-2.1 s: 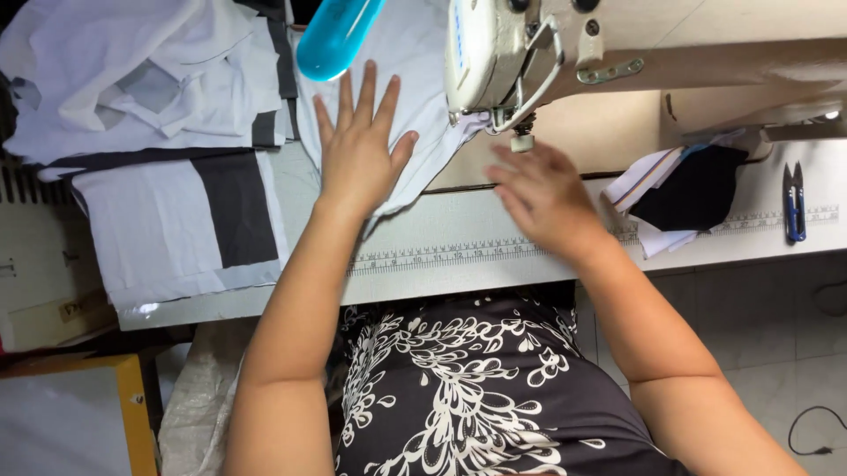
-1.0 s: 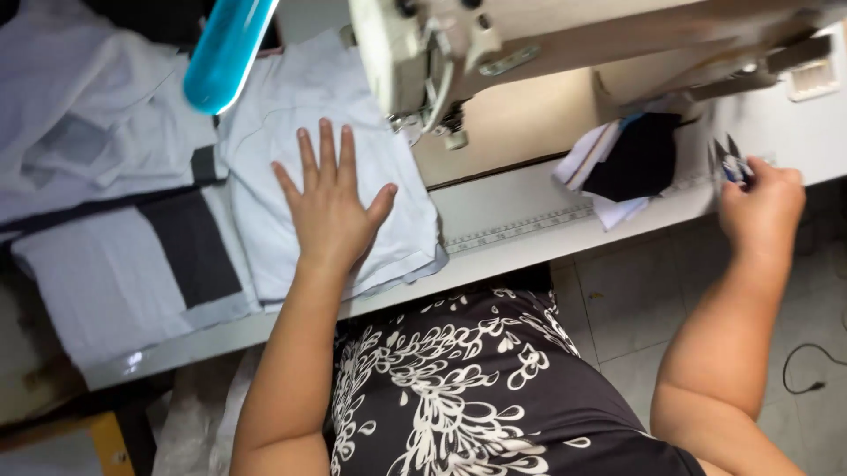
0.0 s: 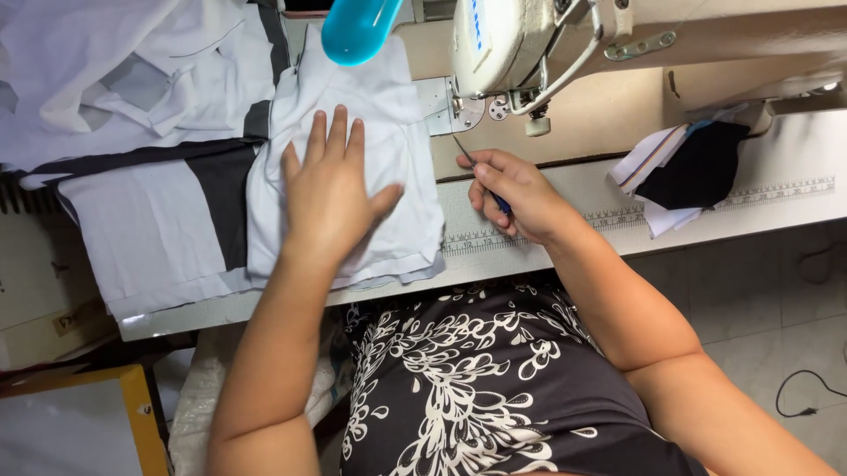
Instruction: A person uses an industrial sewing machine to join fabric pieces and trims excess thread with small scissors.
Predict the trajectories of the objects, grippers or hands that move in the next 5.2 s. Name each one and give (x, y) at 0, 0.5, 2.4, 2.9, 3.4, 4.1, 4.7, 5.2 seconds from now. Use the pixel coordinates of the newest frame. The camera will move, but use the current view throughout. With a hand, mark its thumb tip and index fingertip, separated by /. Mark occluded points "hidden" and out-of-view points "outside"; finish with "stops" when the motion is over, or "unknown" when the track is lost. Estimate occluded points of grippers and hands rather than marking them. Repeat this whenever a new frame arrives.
white fabric piece with curved stitching: (347, 165) (347, 165) (347, 165) (329, 166) stops
blue thread snips: (484, 181) (472, 184) (536, 157) (542, 157) (453, 204) (415, 165) (411, 157) (412, 179)
left hand: (403, 183)/(367, 117) (421, 142)/(398, 81) (401, 145)/(388, 92) (395, 136)/(395, 130) (389, 142)/(384, 135) (382, 139)/(378, 134) (378, 139)/(374, 135) (372, 136)/(368, 134)

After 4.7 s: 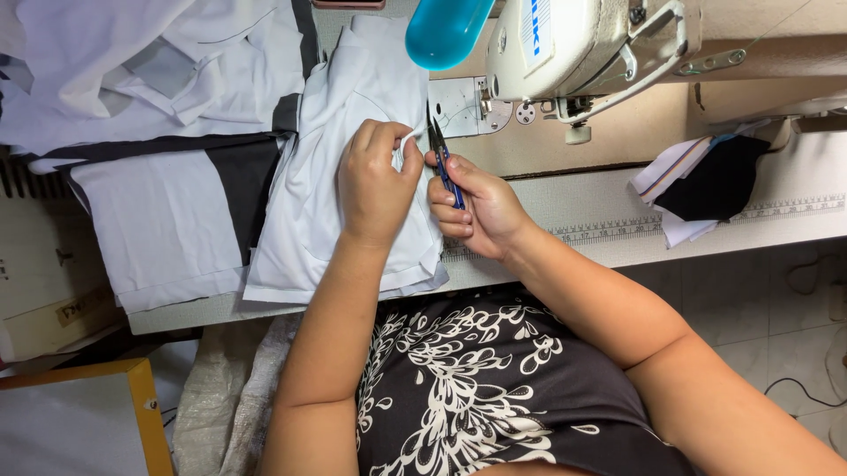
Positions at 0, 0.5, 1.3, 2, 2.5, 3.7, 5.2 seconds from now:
white fabric piece with curved stitching: (352, 169) (354, 169) (342, 174) (373, 176) (424, 199) (464, 199) (473, 172)
blue thread snips: (445, 161) (443, 183) (462, 188) (627, 154) stops
left hand: (407, 140)/(404, 136) (402, 137)/(399, 135) (370, 134)/(370, 130) (374, 204)/(384, 179) (390, 237)/(387, 212) (491, 181)/(477, 133) (487, 145)/(475, 84)
right hand: (448, 160)/(427, 157) (445, 175)/(426, 181) (476, 205)/(456, 191) (555, 184)/(555, 158) (554, 244)/(535, 249) (569, 170)/(567, 140) (505, 148)/(516, 103)

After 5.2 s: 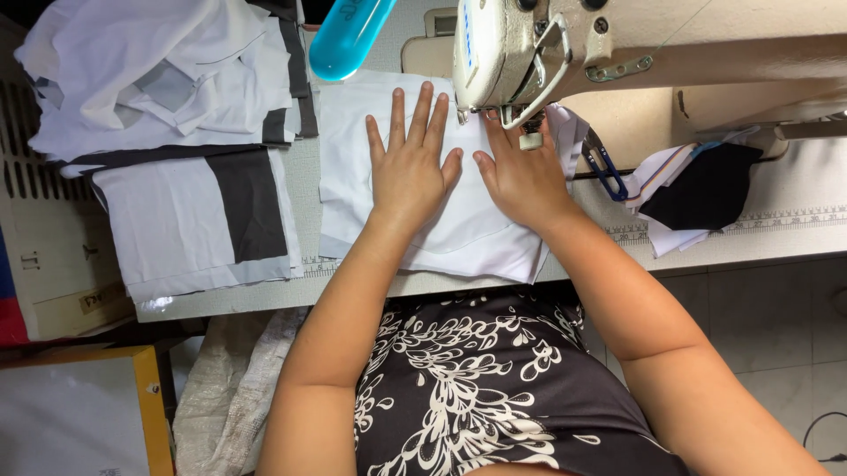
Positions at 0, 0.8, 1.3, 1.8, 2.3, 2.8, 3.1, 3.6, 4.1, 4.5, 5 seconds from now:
white fabric piece with curved stitching: (447, 178) (434, 164) (426, 163) (422, 155) (431, 168) (427, 166) (427, 165) (425, 157) (423, 157) (423, 160) (421, 149)
blue thread snips: (602, 164) (602, 164) (602, 164) (602, 164) (602, 164) (646, 125) (641, 136) stops
left hand: (459, 152)/(443, 95) (446, 140)/(439, 81) (445, 158)/(413, 96) (428, 148)/(417, 78) (436, 169)/(411, 100) (440, 191)/(404, 129) (450, 182)/(412, 120) (439, 173)/(400, 115) (435, 172)/(399, 109) (439, 174)/(398, 107) (435, 162)/(394, 96)
right hand: (478, 156)/(487, 112) (468, 148)/(482, 109) (479, 166)/(494, 114) (467, 190)/(498, 131) (510, 203)/(529, 145) (630, 151)/(625, 125) (493, 169)/(488, 127) (485, 174)/(495, 125) (483, 178)/(497, 121) (483, 178)/(498, 120) (485, 169)/(499, 112)

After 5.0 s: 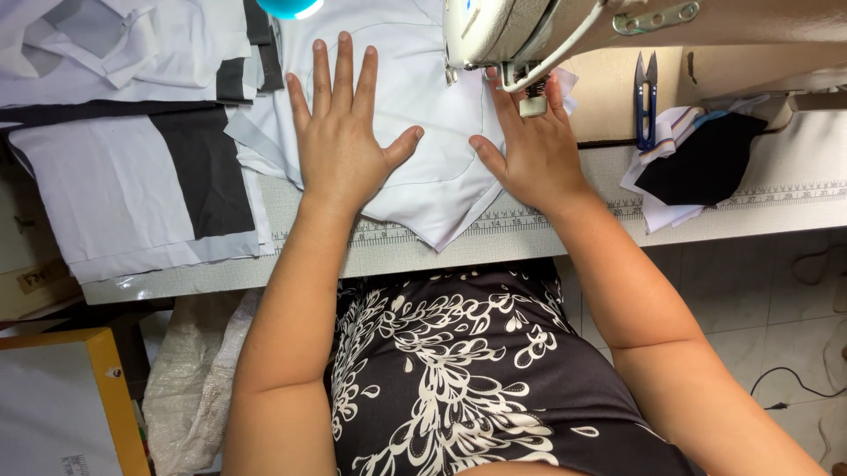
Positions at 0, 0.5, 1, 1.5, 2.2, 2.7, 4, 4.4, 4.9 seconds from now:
white fabric piece with curved stitching: (404, 112) (390, 93) (386, 81) (392, 112) (411, 100) (410, 104) (413, 98) (415, 88) (405, 102)
left hand: (420, 128)/(372, 47) (427, 123)/(433, 76) (433, 128)/(392, 56) (423, 206)/(386, 145) (449, 196)/(434, 138) (426, 168)/(415, 107) (441, 171)/(434, 115) (478, 194)/(457, 147) (471, 178)/(460, 164)
right hand: (475, 137)/(493, 71) (462, 158)/(463, 105) (473, 128)/(479, 92) (485, 97)/(513, 125) (462, 168)/(456, 130) (498, 133)/(490, 110) (514, 145)/(499, 113) (495, 154)/(480, 115) (501, 148)/(483, 115)

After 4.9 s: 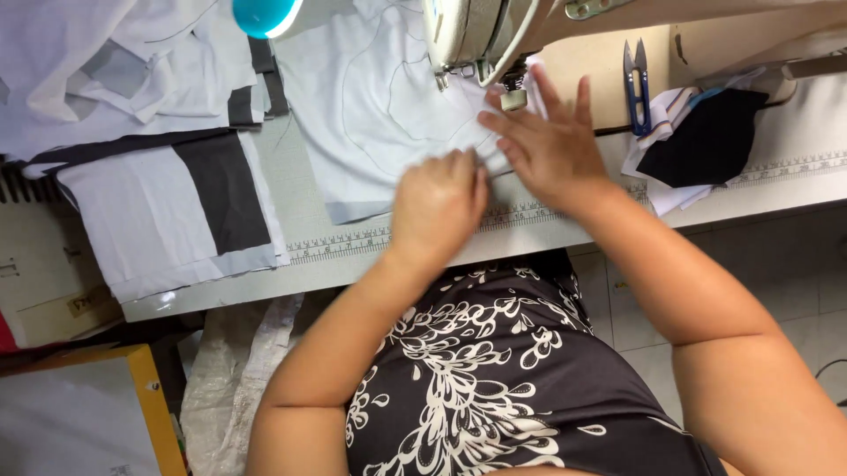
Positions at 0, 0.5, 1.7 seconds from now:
white fabric piece with curved stitching: (404, 106) (422, 105) (426, 87)
left hand: (472, 172)/(460, 159) (456, 159)/(450, 154) (438, 116)/(430, 101)

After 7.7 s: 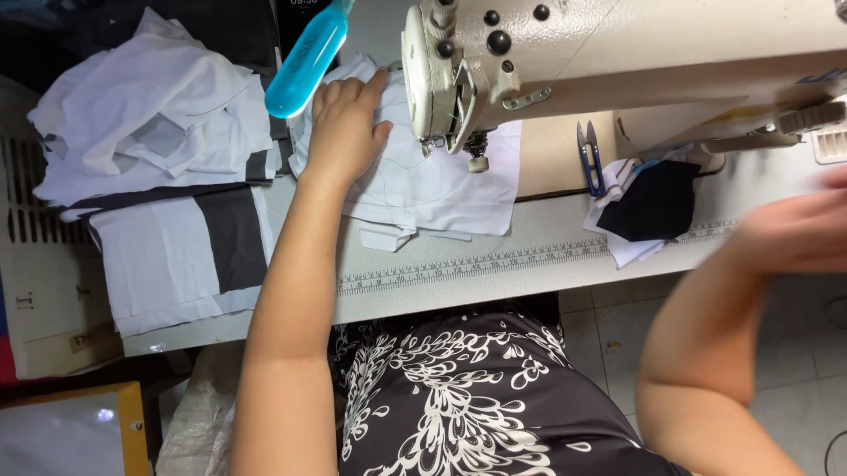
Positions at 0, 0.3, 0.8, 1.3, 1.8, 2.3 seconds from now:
white fabric piece with curved stitching: (410, 156) (406, 161) (388, 184) (382, 194) (345, 220) (334, 225)
blue thread snips: (590, 159) (590, 159) (590, 159) (590, 155) (586, 154) (471, 212)
left hand: (386, 123)/(383, 72) (383, 134)/(375, 88) (335, 191)/(316, 154) (411, 198)/(401, 150) (366, 225)/(352, 175) (354, 215)/(345, 203)
right hand: (821, 214)/(775, 208) (505, 183)/(487, 177) (464, 150)/(466, 147) (579, 174)/(592, 149) (596, 171)/(594, 142) (483, 212)/(472, 203)

